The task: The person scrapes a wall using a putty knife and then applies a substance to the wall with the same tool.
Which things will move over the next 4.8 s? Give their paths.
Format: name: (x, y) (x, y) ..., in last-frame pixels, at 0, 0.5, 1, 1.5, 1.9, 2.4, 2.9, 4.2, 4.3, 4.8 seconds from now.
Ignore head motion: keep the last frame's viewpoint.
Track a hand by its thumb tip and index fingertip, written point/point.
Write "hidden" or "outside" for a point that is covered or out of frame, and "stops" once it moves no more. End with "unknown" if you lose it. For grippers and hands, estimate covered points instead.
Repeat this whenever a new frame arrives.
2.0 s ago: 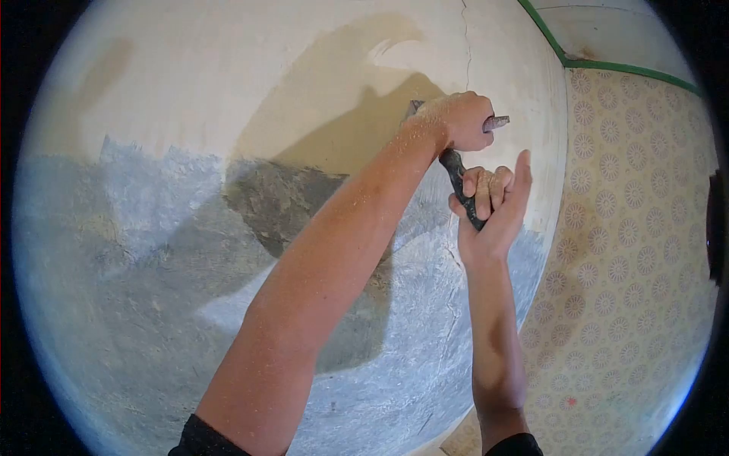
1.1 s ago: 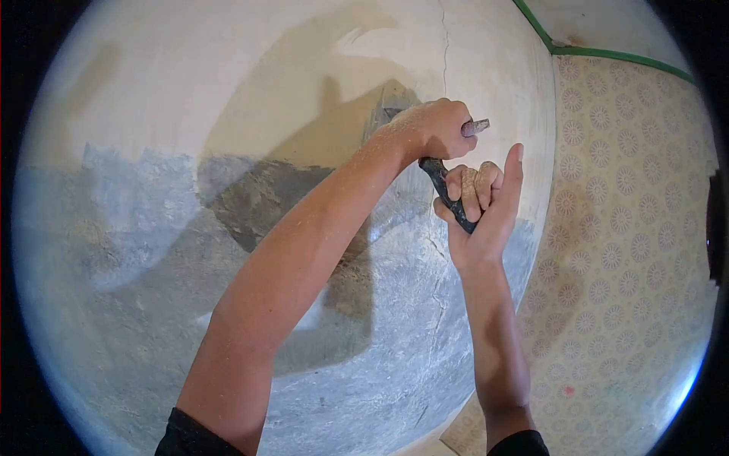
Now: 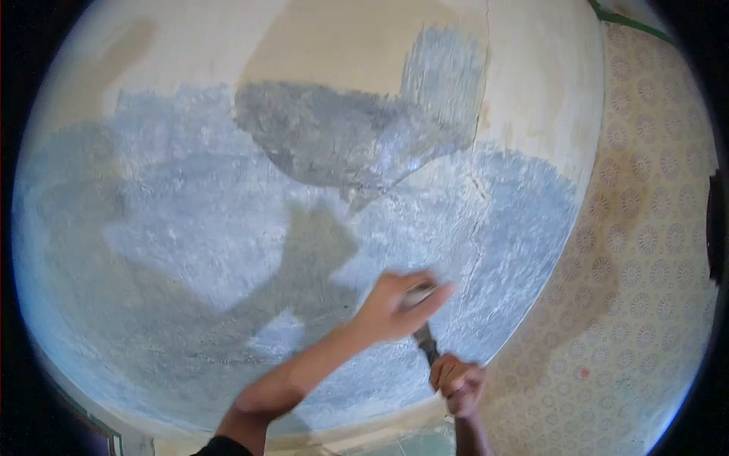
putty knife with black and red handle: (431, 350) (404, 386) (314, 419) (315, 400) (296, 398) (329, 307) (347, 185) (392, 170) (383, 170) (413, 158)
folded brown sandpaper: (417, 295) (250, 435) (298, 435) (293, 410) (273, 401) (302, 271) (301, 236) (410, 278) (423, 274) (490, 256)
left hand: (445, 295)/(434, 299) (253, 430)/(258, 435) (294, 416)/(302, 420) (299, 399)/(304, 418) (286, 388)/(287, 396) (325, 283)/(326, 284) (352, 231)/(325, 206) (437, 238)/(431, 238) (446, 239)/(443, 232) (486, 240)/(477, 223)
right hand: (454, 379)/(453, 389) (394, 410)/(398, 410) (321, 448)/(318, 442) (323, 425)/(318, 416) (315, 423)/(309, 405) (312, 283)/(272, 282) (336, 171)/(317, 153) (352, 184)/(365, 167) (351, 180)/(370, 171) (374, 152)/(393, 158)

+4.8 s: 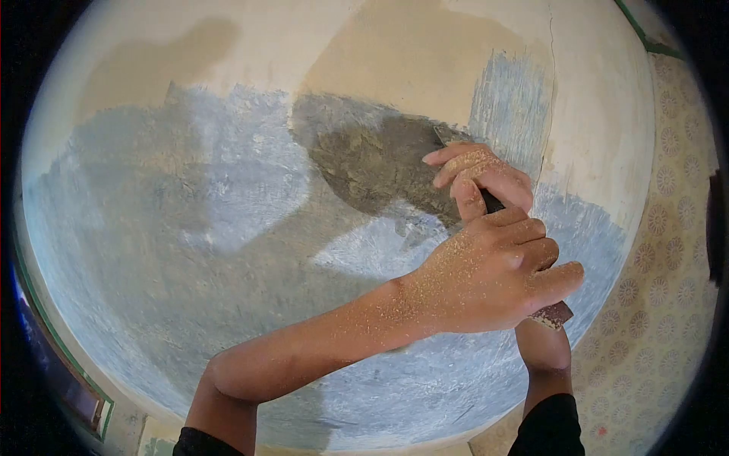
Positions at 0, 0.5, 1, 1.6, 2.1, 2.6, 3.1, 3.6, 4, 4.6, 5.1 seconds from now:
putty knife with black and red handle: (484, 197) (482, 195) (481, 181) (492, 174) (480, 176) (469, 183) (474, 184) (479, 172) (489, 158) (494, 142) (480, 143)
folded brown sandpaper: (550, 313) (543, 317) (535, 301) (548, 284) (525, 288) (502, 301) (521, 304) (539, 288) (549, 272) (558, 249) (531, 254)
left hand: (548, 296)/(543, 277) (539, 289)/(545, 276) (527, 285)/(534, 265) (544, 273)/(555, 258) (527, 279)/(533, 260) (513, 289)/(518, 272) (528, 288)/(531, 266) (529, 271)/(538, 253) (544, 259)/(555, 244) (551, 243)/(555, 229) (544, 251)/(542, 229)
right hand: (442, 186)/(461, 195) (439, 175)/(456, 190) (439, 162)/(455, 179) (441, 162)/(461, 169) (436, 166)/(456, 180) (426, 168)/(442, 177) (435, 151)/(453, 175) (440, 140)/(455, 162) (443, 132)/(458, 157) (454, 115)/(470, 149) (450, 113)/(462, 145)

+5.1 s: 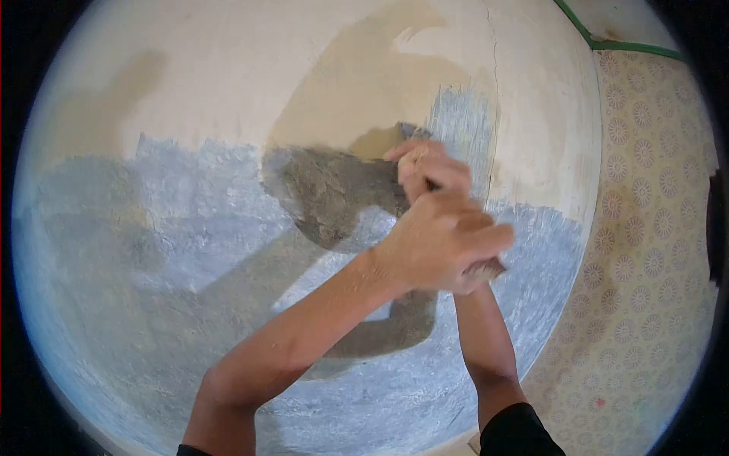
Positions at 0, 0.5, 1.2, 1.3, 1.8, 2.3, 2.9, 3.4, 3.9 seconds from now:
putty knife with black and red handle: (432, 184) (441, 177) (460, 150) (444, 179) (460, 149) (466, 135) stops
folded brown sandpaper: (484, 270) (502, 259) (559, 194) (516, 257) (536, 217) (554, 191) (560, 176) (564, 183) (545, 189)
left hand: (496, 265)/(490, 250) (504, 241)/(506, 228) (533, 217)/(529, 203) (511, 239)/(511, 224) (518, 227)/(515, 211) (533, 207)/(525, 193) (539, 198)/(530, 183) (545, 195)/(538, 179) (543, 179)/(535, 165)
right hand: (403, 158)/(416, 185) (412, 149)/(420, 173) (431, 126)/(438, 165) (416, 148)/(429, 178) (424, 127)/(434, 160) (436, 121)/(441, 150) (445, 116)/(449, 152) (445, 108)/(449, 146) (448, 100)/(447, 136)

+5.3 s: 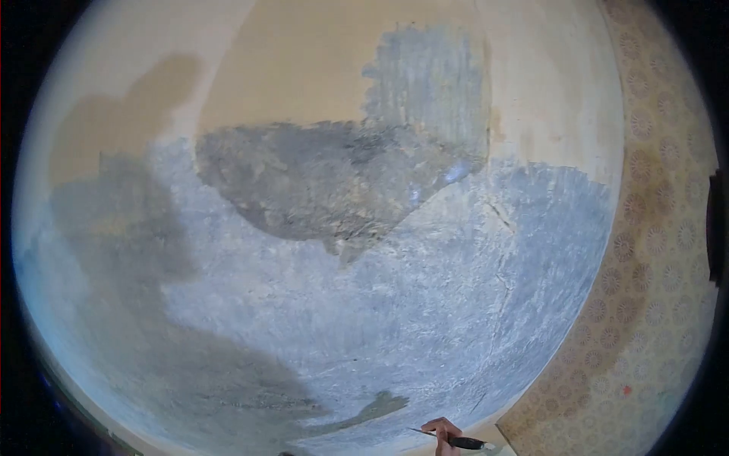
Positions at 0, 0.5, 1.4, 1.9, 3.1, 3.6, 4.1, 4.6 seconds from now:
putty knife with black and red handle: (451, 440) outside (300, 446) (321, 448) (425, 420) (462, 249) (424, 198) (411, 201)
folded brown sandpaper: hidden outside (267, 431) (285, 433) (432, 386) (517, 204) (490, 154) (493, 154)
left hand: outside (323, 448)/outside (280, 426)/(281, 437) (302, 429)/(306, 439) (431, 389)/(470, 362) (508, 217)/(497, 208) (480, 176)/(459, 164) (478, 178)/(458, 169)
right hand: (433, 424)/(424, 431) outside/(323, 449) outside/(314, 445) outside/(334, 451) (421, 446)/(423, 432) (467, 302)/(462, 281) (433, 264)/(435, 240) (491, 221)/(417, 266)

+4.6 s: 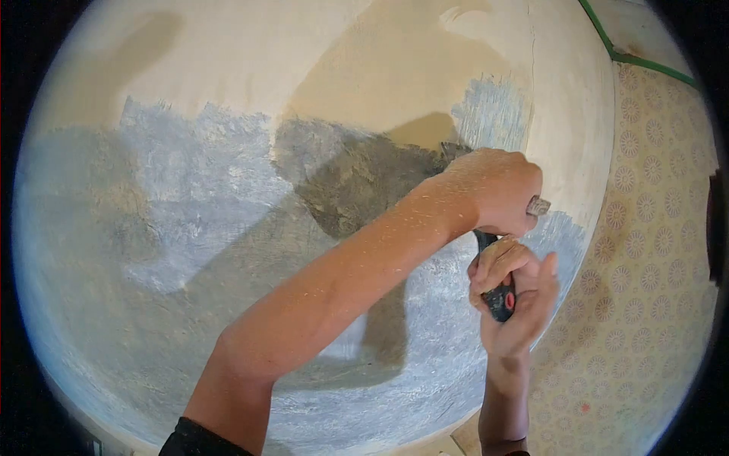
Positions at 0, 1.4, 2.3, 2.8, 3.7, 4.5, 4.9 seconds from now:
putty knife with black and red handle: (483, 233) (475, 225) (497, 185) (496, 179) (490, 166) (497, 146) (503, 133)
folded brown sandpaper: (538, 206) (531, 201) (547, 160) (546, 159) (538, 154) (542, 134) (549, 118)
left hand: (524, 222)/(508, 211) (519, 210)/(502, 204) (533, 180)/(516, 168) (536, 176)/(522, 160) (526, 166)/(513, 151) (531, 142)/(518, 128) (544, 134)/(528, 121)
right hand: (559, 259)/(497, 283) (514, 258)/(488, 305) (564, 202)/(534, 253) (544, 194)/(522, 247) (548, 180)/(527, 221) (562, 153)/(540, 196) (574, 137)/(554, 183)

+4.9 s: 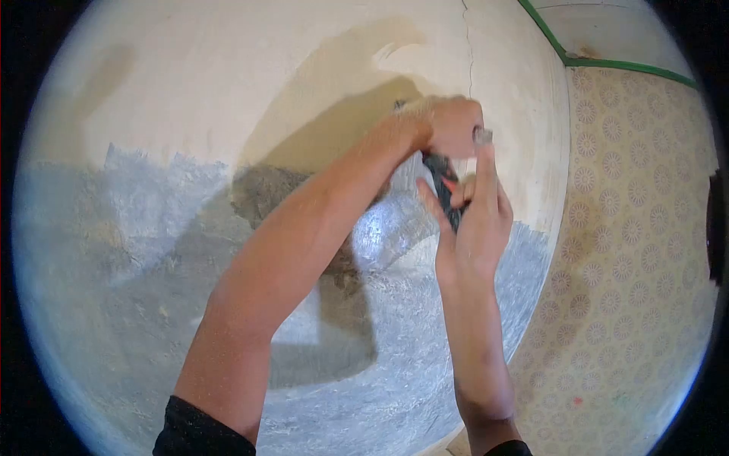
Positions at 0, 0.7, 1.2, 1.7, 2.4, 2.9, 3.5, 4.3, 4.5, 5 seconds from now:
putty knife with black and red handle: (432, 158) (421, 198) (411, 205) (405, 193) (406, 224) (401, 239) (411, 158) (389, 225) (393, 182) (382, 225)
folded brown sandpaper: (482, 137) (475, 172) (466, 173) (464, 164) (460, 193) (460, 211) (471, 130) (450, 185) (453, 150) (447, 191)
left hand: (477, 152)/(463, 142) (465, 180)/(453, 168) (459, 189)/(442, 179) (460, 179)/(445, 166) (449, 213)/(434, 199) (452, 222)/(440, 210) (460, 149)/(450, 138) (441, 203)/(426, 189) (445, 169)/(429, 155) (431, 200)/(422, 186)
right hand: (493, 153)/(474, 199) (485, 201)/(469, 254) (471, 209)/(454, 257) (474, 199)/(455, 249) (469, 232)/(451, 281) (461, 242)/(443, 287) (469, 157)/(453, 206) (444, 229)/(431, 278) (466, 181)/(449, 234) (444, 226)/(430, 272)

